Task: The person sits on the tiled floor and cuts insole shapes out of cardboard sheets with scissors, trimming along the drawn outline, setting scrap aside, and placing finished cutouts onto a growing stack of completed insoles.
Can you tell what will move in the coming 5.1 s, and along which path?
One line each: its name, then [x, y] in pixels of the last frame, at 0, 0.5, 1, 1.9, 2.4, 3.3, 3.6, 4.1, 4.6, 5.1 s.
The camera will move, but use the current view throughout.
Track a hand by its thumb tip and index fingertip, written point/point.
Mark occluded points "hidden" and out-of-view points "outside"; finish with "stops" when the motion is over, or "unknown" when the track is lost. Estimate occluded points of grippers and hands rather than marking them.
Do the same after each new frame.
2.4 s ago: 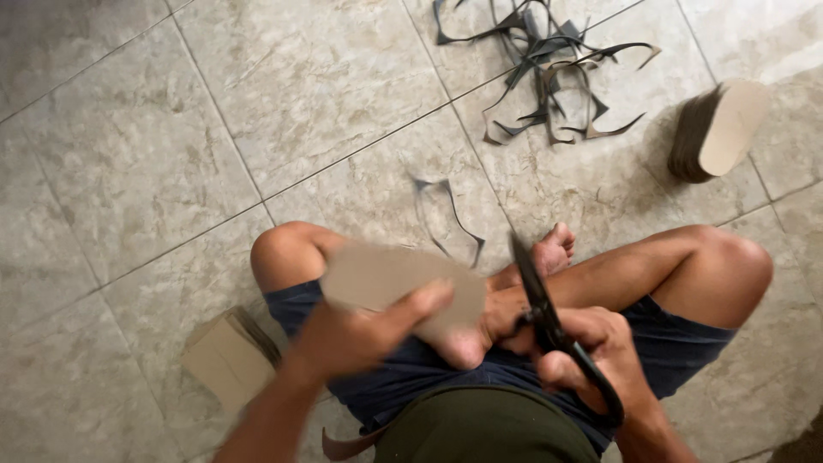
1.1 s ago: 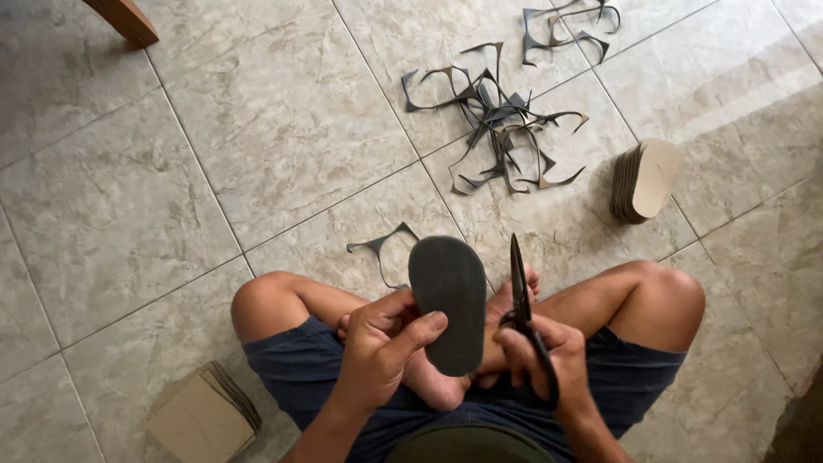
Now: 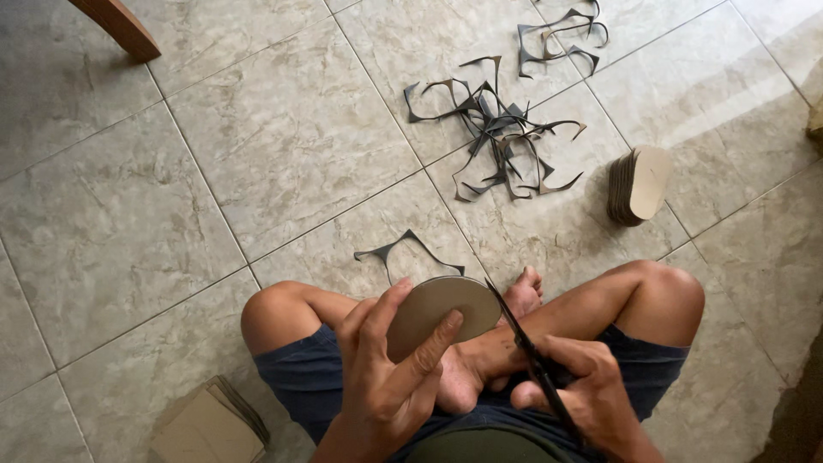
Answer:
black scissors: [529, 351] [545, 320] [504, 287] [540, 333] [560, 325] [545, 331] [553, 331] [541, 311] [541, 343] [564, 329]
tan and black insole cutout: [444, 315] [449, 314] [488, 325] [475, 324] [497, 297] [487, 317] [500, 308] [519, 317] [527, 331] [508, 314]
left hand: [433, 349]/[456, 317] [441, 329]/[467, 309] [476, 334]/[476, 304] [413, 243]/[433, 258] [489, 307]/[494, 290] [439, 249]/[449, 250] [481, 284]/[507, 279] [515, 303]/[521, 283] [524, 310]/[534, 287] [508, 308]/[513, 287]
right hand: [513, 398]/[515, 356] [545, 343]/[525, 345] [506, 322]/[484, 322] [505, 358]/[503, 338] [517, 337]/[519, 323] [513, 348]/[514, 334] [516, 347]/[520, 325] [529, 339]/[513, 353] [527, 360]/[537, 330] [537, 341]/[534, 333]

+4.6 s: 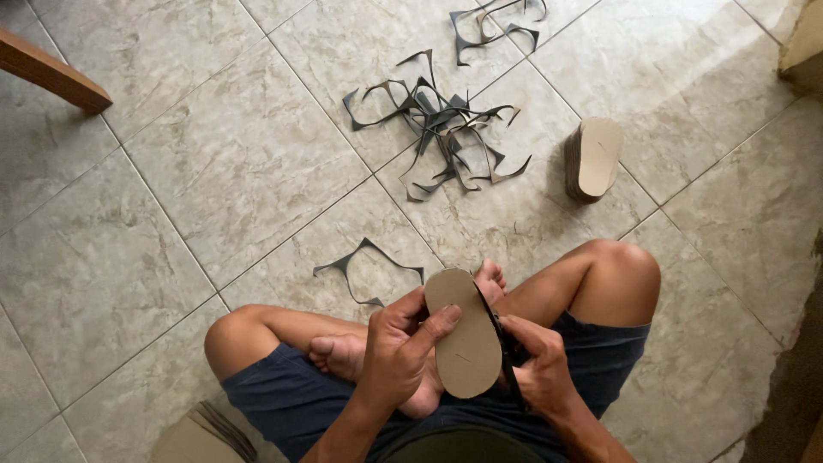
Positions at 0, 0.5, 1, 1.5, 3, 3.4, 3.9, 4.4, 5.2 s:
black scissors: [503, 337] [523, 320] [654, 220] [609, 216] [570, 224] [486, 229] [403, 330] [434, 330] [495, 288]
tan and black insole cutout: [463, 332] [460, 312] [596, 151] stops
loop-shaped scrap trimming: [369, 270] [369, 270] [369, 270] [403, 289] hidden hidden hidden hidden hidden
cardboard sheet with insole outline: [195, 441] [195, 441] [195, 441] [195, 441] [195, 441] [195, 441] [189, 453] [196, 375] [390, 312]
left hand: [451, 312]/[465, 286] [451, 308]/[458, 285] [413, 299]/[405, 277] [384, 260]/[374, 258] [421, 285]/[410, 260] [261, 344]/[228, 334] [244, 416]/[180, 434] [153, 422]/[200, 341] [407, 375]/[389, 306]
right hand: [490, 356]/[498, 324] [495, 336]/[494, 328] [631, 208]/[627, 219] [582, 220]/[595, 223] [571, 237]/[578, 214] [477, 242]/[478, 244] [391, 347]/[392, 345] [428, 350]/[429, 354] [470, 313]/[463, 297]

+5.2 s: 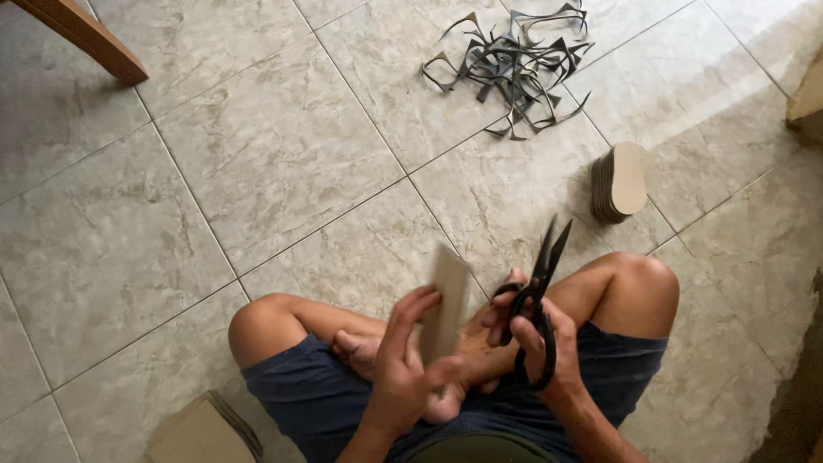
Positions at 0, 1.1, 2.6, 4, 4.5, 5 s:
black scissors: [536, 293] [470, 335] [478, 357] [490, 353] stops
cardboard sheet with insole outline: [444, 305] [378, 238] [406, 279] [424, 306] [426, 315] [436, 343]
left hand: [454, 369]/[433, 302] [405, 287]/[417, 301] [411, 318]/[419, 339] [394, 299]/[403, 326] [398, 305]/[406, 333] [417, 318]/[425, 331]
right hand: [511, 315]/[500, 300] [476, 365]/[450, 340] [460, 374]/[458, 355] [468, 367]/[462, 345] [471, 380]/[473, 369] [477, 370]/[474, 360]

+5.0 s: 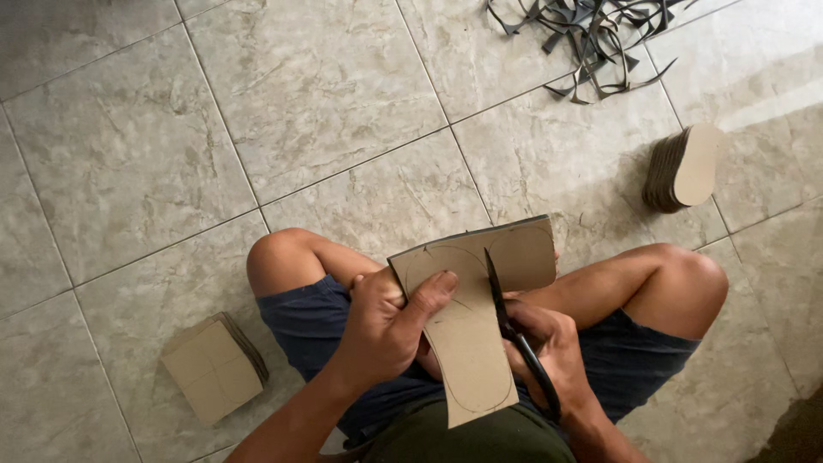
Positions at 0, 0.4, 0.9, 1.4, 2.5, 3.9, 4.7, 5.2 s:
black scissors: [507, 328] [502, 324] [499, 332] [495, 336] [498, 335] [485, 333] [498, 359] [496, 356]
cardboard sheet with insole outline: [467, 313] [460, 326] [436, 342] [425, 358] [392, 320] [382, 273] [419, 292] [420, 297]
cardboard offcut: hidden hidden hidden hidden [411, 250] [461, 241] [474, 271] [467, 270]
left hand: [449, 282]/[453, 297] [451, 290]/[458, 298] [447, 298]/[453, 314] [449, 317]/[460, 325] [443, 305]/[453, 320] [425, 311]/[432, 311] [420, 297]/[427, 304] [419, 298]/[424, 311]
right hand: [494, 342]/[491, 331] [488, 343]/[487, 330] [481, 357]/[478, 343] [484, 365]/[477, 340] [493, 371]/[484, 346] [495, 386]/[481, 365] [492, 404]/[486, 369] [476, 386]/[492, 377]

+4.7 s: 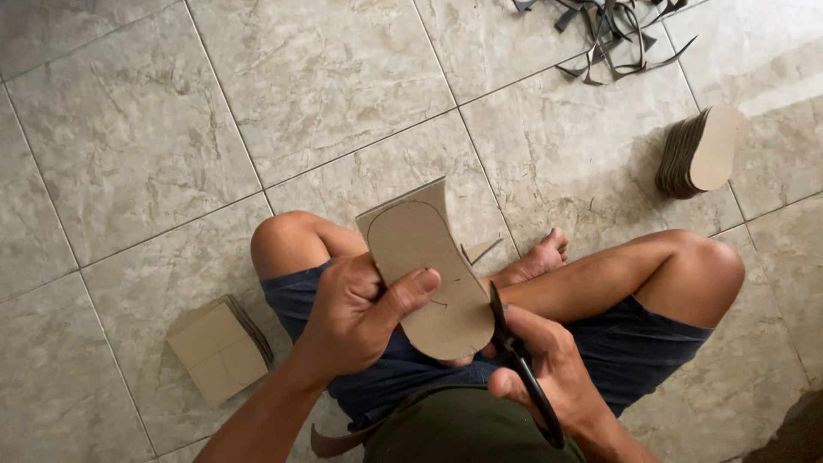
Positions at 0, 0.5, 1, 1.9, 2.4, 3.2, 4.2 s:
black scissors: [505, 343] [502, 341] [518, 347] [527, 352] [514, 337] [504, 332] [510, 316]
cardboard sheet with insole outline: [426, 273] [426, 279] [457, 303] [479, 342] [475, 358] [439, 363] [413, 306]
cardboard offcut: [482, 252] [476, 251] [515, 266] [490, 231] [441, 247] [466, 257] [452, 219]
left hand: [427, 278]/[434, 286] [426, 279]/[430, 293] [455, 296]/[466, 304] [463, 302]/[475, 288] [465, 312]/[480, 302] [458, 312]/[475, 314] [454, 284]/[467, 291]
right hand: [499, 387]/[493, 354] [482, 371]/[498, 362] [492, 363]/[500, 351] [488, 358]/[489, 335] [494, 354]/[488, 334] [492, 365]/[484, 342] [510, 352]/[486, 312]

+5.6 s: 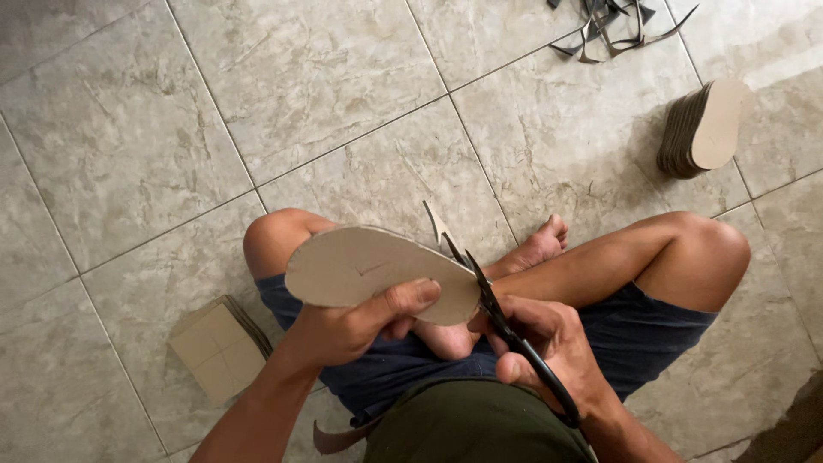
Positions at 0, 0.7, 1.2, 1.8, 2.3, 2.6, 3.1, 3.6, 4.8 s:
black scissors: [495, 316] [489, 316] [541, 300] [525, 309] [563, 263] [554, 276] [558, 314] [529, 279] [526, 303]
cardboard sheet with insole outline: [381, 273] [383, 262] [459, 289] [474, 271] [466, 268] [469, 261] [456, 235] [476, 249] [487, 293]
cardboard offcut: [440, 229] [436, 234] [391, 218] stops
left hand: [430, 286]/[424, 300] [422, 286]/[414, 300] [428, 262]/[452, 232] [456, 263]/[468, 256] [451, 268]/[464, 259] [461, 260]/[469, 251] [447, 232]/[454, 224] [471, 258]/[474, 247] [467, 264]/[471, 244]
right hand: [505, 369]/[473, 325] [500, 376]/[490, 349] [508, 343]/[493, 322] [496, 322]/[495, 296] [540, 282]/[534, 290] [531, 288]/[521, 284] [496, 306]/[519, 284] [516, 274]/[530, 265] [504, 321]/[514, 286]

